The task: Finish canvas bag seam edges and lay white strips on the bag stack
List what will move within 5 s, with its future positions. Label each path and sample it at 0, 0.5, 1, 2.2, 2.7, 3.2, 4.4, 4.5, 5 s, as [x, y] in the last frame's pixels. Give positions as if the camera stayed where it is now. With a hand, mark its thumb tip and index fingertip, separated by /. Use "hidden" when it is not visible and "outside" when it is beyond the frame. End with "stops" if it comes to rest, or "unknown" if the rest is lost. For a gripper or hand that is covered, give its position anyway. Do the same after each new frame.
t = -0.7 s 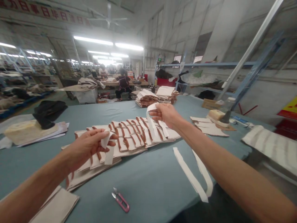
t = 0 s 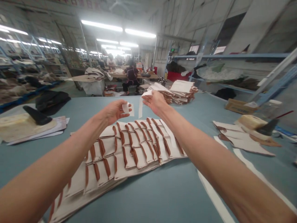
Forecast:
short white fabric strip: [142, 101] [141, 109] [144, 127] [145, 140] stops
short white fabric strip: [129, 108] [127, 118] [126, 126] [126, 144] [136, 146] stops
white fabric strip: [223, 209] [223, 209] [223, 209] [223, 209] [223, 209] [223, 209] [219, 208] [221, 211] outside
white fabric strip: [206, 184] [206, 184] [206, 184] [206, 184] [206, 184] [206, 184] [206, 184] [206, 184] outside
left hand: [128, 104]/[129, 103] [127, 112]/[128, 114] [126, 119]/[128, 121] [127, 148]/[126, 152] [133, 173]/[131, 174] outside outside outside outside
right hand: [151, 93]/[150, 92] [149, 106]/[148, 105] [151, 125]/[150, 125] [144, 169]/[140, 174] outside outside outside outside outside

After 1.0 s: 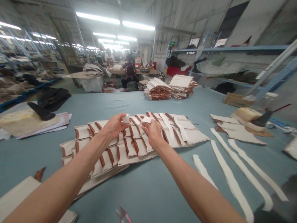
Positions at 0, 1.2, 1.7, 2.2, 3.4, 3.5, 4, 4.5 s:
short white fabric strip: [143, 120] [145, 132] stops
short white fabric strip: [127, 119] [127, 135] [136, 138] stops
white fabric strip: [212, 183] [212, 183] [212, 183] [212, 183] [213, 191] [215, 193] [222, 208] outside
white fabric strip: [200, 165] [200, 165] [200, 165] [200, 165] [200, 165] [200, 165] [234, 210] [229, 220]
left hand: [126, 112]/[128, 114] [128, 139]/[128, 142] [134, 159]/[132, 161] [167, 214]/[156, 200] outside outside outside outside
right hand: [150, 118]/[149, 118] [144, 156]/[140, 161] outside outside outside/[243, 220] outside/[244, 220] outside outside

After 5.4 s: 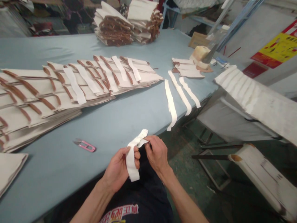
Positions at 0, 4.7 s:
white fabric strip: [131, 160] outside
white fabric strip: [142, 142] [46, 98]
left hand: [133, 148]/[136, 151] outside/[37, 218]
right hand: [149, 142]/[144, 141] [50, 123]/[52, 130]

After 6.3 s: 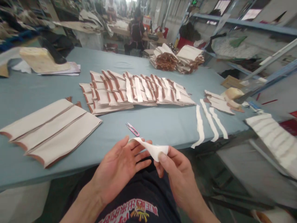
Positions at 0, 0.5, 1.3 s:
white fabric strip: [153, 149] [153, 158] [149, 154]
right hand: [158, 152]/[155, 164] [163, 157]/[153, 169] [154, 163]/[154, 172]

